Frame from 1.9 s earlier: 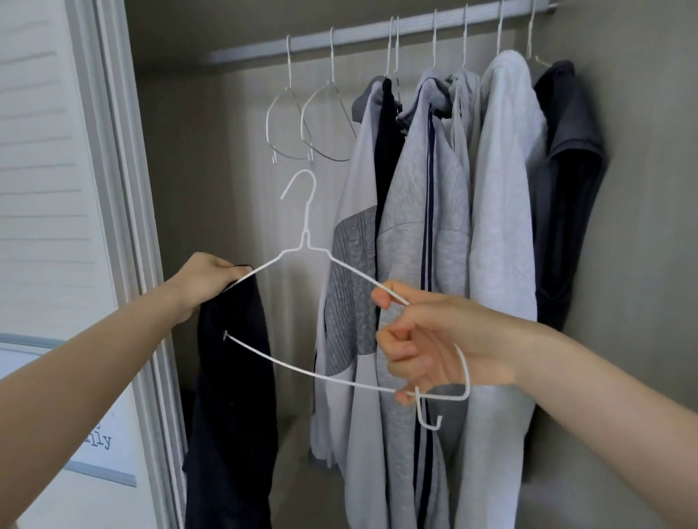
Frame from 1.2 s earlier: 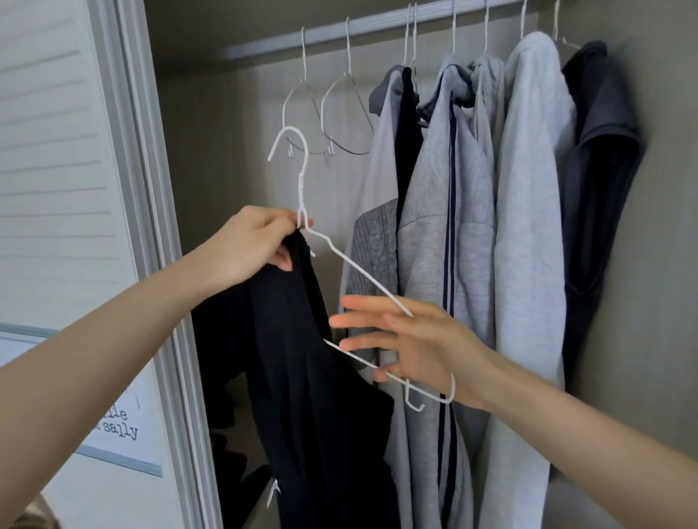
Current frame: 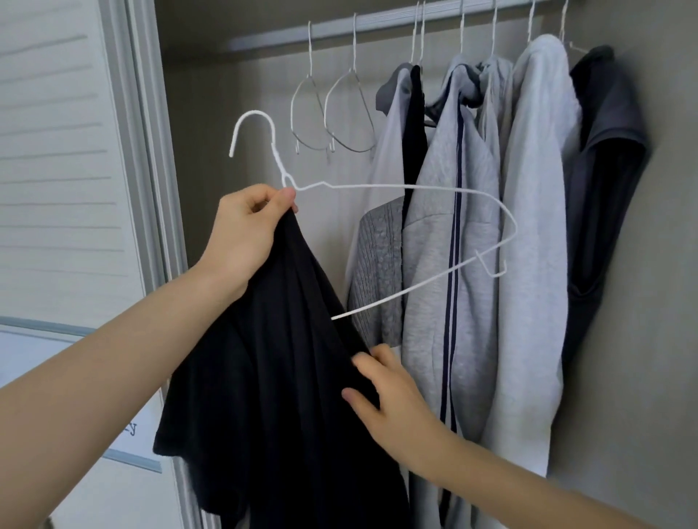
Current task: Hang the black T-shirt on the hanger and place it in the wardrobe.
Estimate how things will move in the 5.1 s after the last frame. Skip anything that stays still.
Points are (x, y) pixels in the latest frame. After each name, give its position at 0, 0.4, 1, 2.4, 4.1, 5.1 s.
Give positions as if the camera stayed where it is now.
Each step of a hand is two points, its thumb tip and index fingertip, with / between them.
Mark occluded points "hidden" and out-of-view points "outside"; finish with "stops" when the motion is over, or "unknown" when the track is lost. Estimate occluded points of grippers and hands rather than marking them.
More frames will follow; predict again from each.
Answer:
black T-shirt: (284, 404) (304, 406) (318, 402) (356, 406) (317, 215) (330, 249)
white wire hanger: (365, 240) (333, 271) (330, 254) (372, 260) (348, 32) (341, 61)
left hand: (290, 186)/(298, 214) (259, 225)/(266, 245) (249, 223)/(257, 242) (281, 266)/(263, 290) (299, 187)/(309, 187) (312, 235)/(314, 242)
right hand: (339, 390)/(337, 374) (425, 351)/(456, 367) (432, 345)/(468, 358) (424, 278)/(432, 295) (342, 48)/(335, 46) (350, 135)/(351, 112)

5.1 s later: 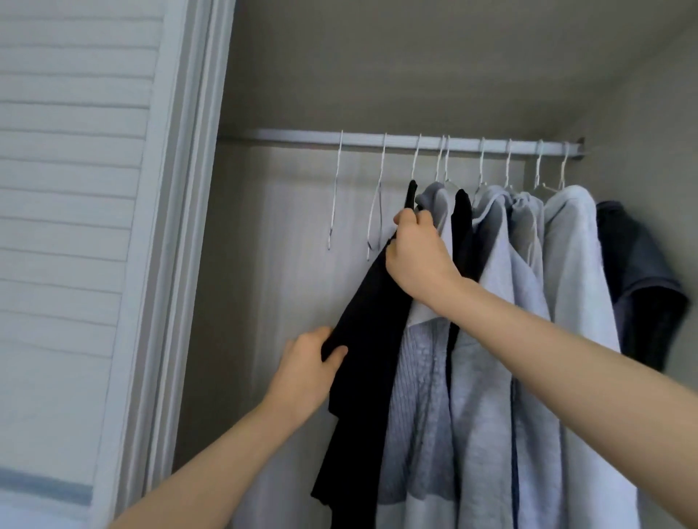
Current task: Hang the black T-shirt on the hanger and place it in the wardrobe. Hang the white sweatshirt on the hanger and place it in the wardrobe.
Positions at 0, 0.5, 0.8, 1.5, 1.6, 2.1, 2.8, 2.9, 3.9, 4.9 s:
black T-shirt: (365, 365) outside stops
white wire hanger: (414, 180) (515, 179) hidden hidden hidden hidden hidden hidden hidden hidden
left hand: (342, 345)/(343, 353) (315, 454)/(322, 421) unknown
right hand: (399, 244)/(399, 222) (382, 408)/(374, 350) unknown

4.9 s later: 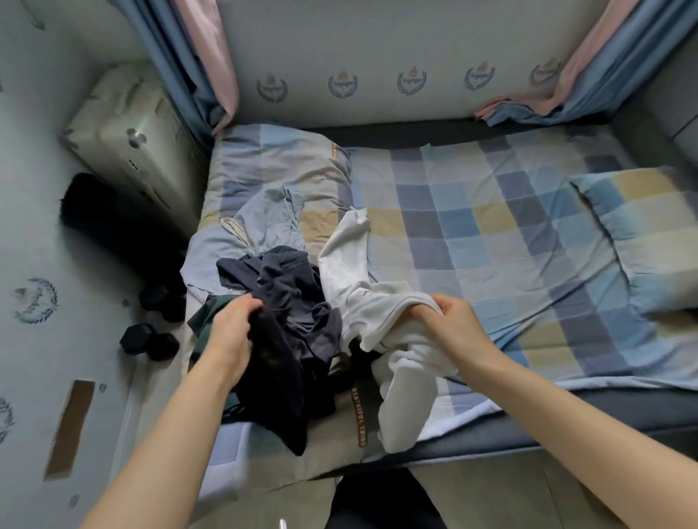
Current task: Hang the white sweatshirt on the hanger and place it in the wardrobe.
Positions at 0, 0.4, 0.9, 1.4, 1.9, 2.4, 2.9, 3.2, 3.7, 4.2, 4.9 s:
white sweatshirt: (387, 327) (407, 312) (459, 332) (555, 399) outside hidden hidden hidden hidden hidden hidden
black T-shirt: (286, 365) (302, 363) (302, 363) (302, 363) hidden hidden hidden hidden hidden hidden hidden
left hand: (266, 302)/(272, 297) (410, 376)/(398, 306) (485, 330)/(486, 330) outside/(672, 508) outside unknown
right hand: (410, 304)/(401, 313) (434, 210)/(429, 247) (587, 164)/(572, 183) outside unknown

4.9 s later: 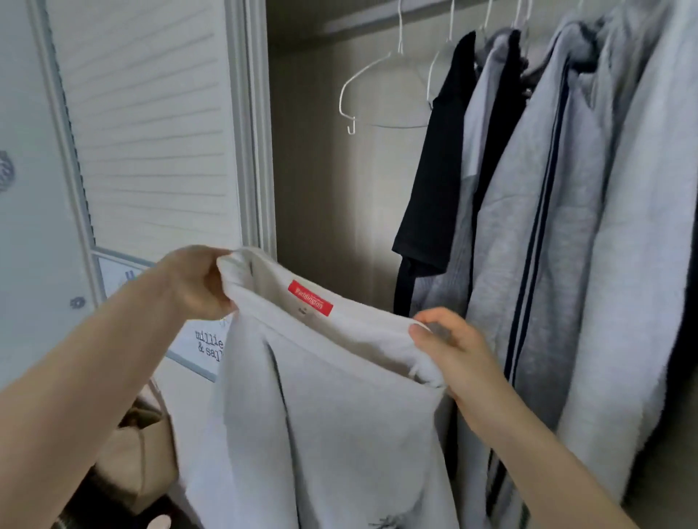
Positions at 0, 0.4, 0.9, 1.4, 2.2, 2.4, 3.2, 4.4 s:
white sweatshirt: (333, 420) (279, 339) (248, 275) (253, 273) (290, 360) (284, 403) (327, 445) (327, 476)
white wire hanger: (442, 71) (442, 71) (442, 71) (426, 81) (381, 220) (386, 253) (407, 360) (364, 280)
left hand: (240, 269)/(240, 263) (276, 175)/(265, 196) (273, 165)/(267, 182) (277, 161)/(271, 178) (298, 243)/(285, 264) (285, 273)/(271, 288) (351, 257)/(358, 281) (250, 226)/(211, 272)
right hand: (412, 327)/(407, 327) (358, 243)/(374, 263) (406, 37)/(404, 7) (428, 63)/(425, 62) (425, 197)/(418, 207) (453, 225)/(435, 240) (468, 364)/(450, 381) (458, 421)/(460, 407)

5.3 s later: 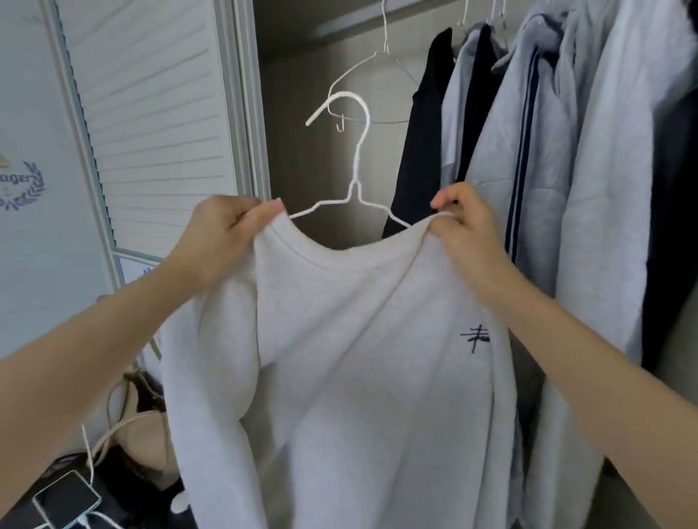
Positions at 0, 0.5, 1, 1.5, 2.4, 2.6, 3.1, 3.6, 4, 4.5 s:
white sweatshirt: (349, 376) (400, 312) (381, 300) (338, 293) (356, 220) (345, 207) (362, 194) (368, 219) (349, 249) (341, 249)
white wire hanger: (356, 213) (367, 150) (355, 128) (306, 136) (325, 2) outside (390, 20) (369, 54) (320, 61) (365, 58)
left hand: (277, 200)/(248, 238) (287, 157)/(293, 185) (334, 161)/(313, 198) (301, 163)/(288, 194) (333, 86)/(373, 98) (369, 174)/(348, 104) (355, 168)/(354, 154) (361, 221)/(360, 198) (353, 259)/(349, 237) (288, 324)/(291, 305)
right hand: (434, 221)/(431, 204) (451, 174)/(464, 198) (473, 158)/(508, 167) (442, 209)/(465, 228) (356, 24)/(359, 36) (365, 18)/(367, 25) (389, 43)/(397, 43) (385, 97)/(403, 75) (364, 152)/(370, 126) (307, 284)/(314, 258)

